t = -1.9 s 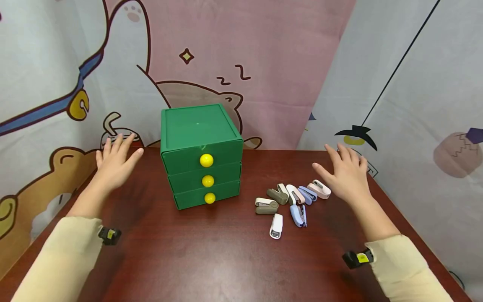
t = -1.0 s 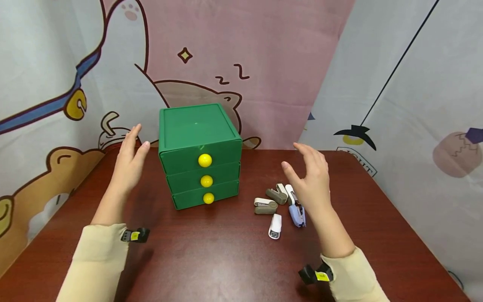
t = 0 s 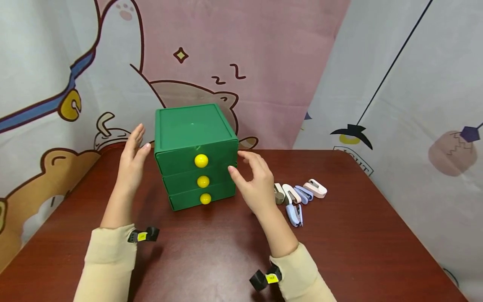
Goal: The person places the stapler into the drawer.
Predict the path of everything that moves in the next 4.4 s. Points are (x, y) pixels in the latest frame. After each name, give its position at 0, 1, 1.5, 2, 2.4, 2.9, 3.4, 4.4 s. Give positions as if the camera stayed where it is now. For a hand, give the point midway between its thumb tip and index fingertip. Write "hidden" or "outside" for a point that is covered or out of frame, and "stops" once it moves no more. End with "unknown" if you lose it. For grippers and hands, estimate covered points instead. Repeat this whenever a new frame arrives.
green drawer with yellow knob: (199, 157) (199, 157) (199, 157) (200, 160) (201, 167) (203, 177) (204, 183) (205, 182)
left hand: (150, 133) (157, 135) stops
right hand: (240, 160) (212, 163) (204, 162) (206, 165) (207, 172) (209, 184) (210, 192) (233, 188)

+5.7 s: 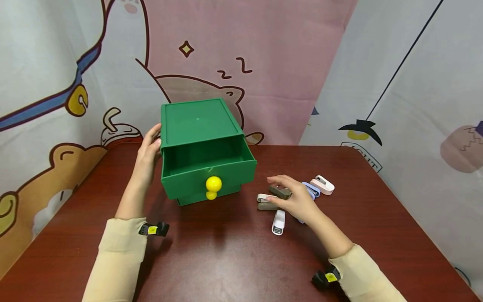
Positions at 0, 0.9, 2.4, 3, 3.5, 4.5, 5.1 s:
olive and white mini stapler: (268, 202) (268, 201) (270, 198) (274, 185) (279, 176) (276, 151) (260, 138)
right hand: (272, 190) (269, 199) (270, 196) (274, 185) (279, 174) (277, 147) (261, 136)

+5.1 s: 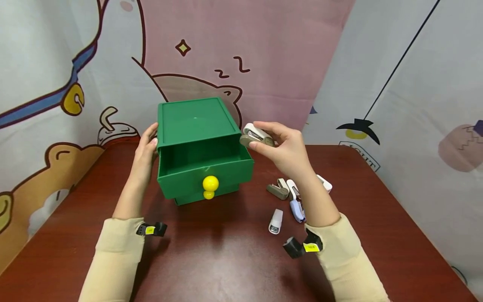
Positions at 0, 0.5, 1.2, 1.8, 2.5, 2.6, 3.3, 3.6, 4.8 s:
olive and white mini stapler: (257, 138) (237, 140) (229, 146) (226, 155) (223, 159) stops
right hand: (258, 135) (237, 138) (226, 143) (225, 150) (235, 141) (240, 140) (269, 143) (273, 150) (281, 173)

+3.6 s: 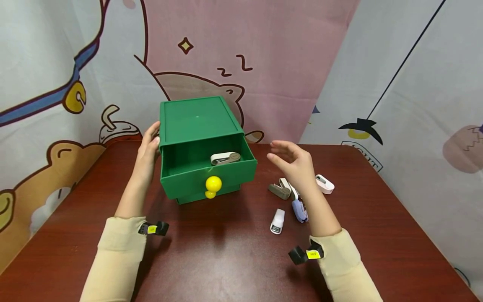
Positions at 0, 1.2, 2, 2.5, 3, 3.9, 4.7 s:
olive and white mini stapler: (281, 190) (281, 190) (281, 190) (280, 189) (280, 187) (280, 184) (281, 175)
right hand: (276, 150) (284, 173) (285, 181) (284, 183) (283, 185) (283, 181) (282, 172)

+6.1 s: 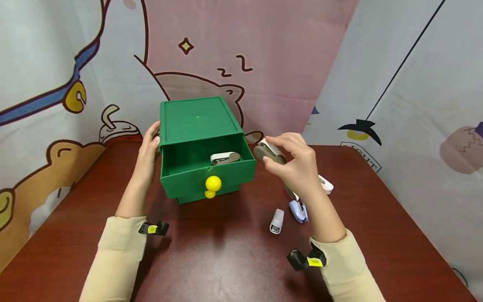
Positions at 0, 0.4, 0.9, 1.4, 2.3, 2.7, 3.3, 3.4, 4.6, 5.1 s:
olive and white mini stapler: (270, 154) (253, 146) (235, 143) (216, 144) (200, 162) stops
right hand: (272, 148) (253, 141) (233, 139) (214, 140) (207, 150) (207, 147) (222, 148) (225, 149) (274, 175) (276, 190)

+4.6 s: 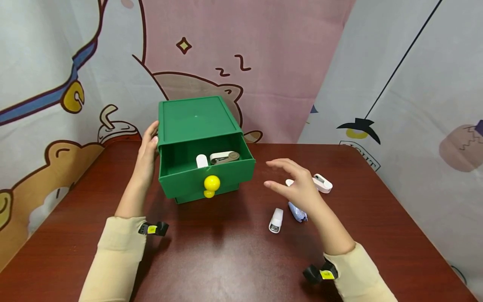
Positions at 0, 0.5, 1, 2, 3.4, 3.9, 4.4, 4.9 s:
white mini stapler: (276, 220) (276, 220) (276, 220) (276, 221) (277, 213) (280, 202) (285, 189) (282, 181)
right hand: (272, 175) (275, 189) (278, 203) (278, 218) (280, 210) (281, 199) (284, 184) (283, 174)

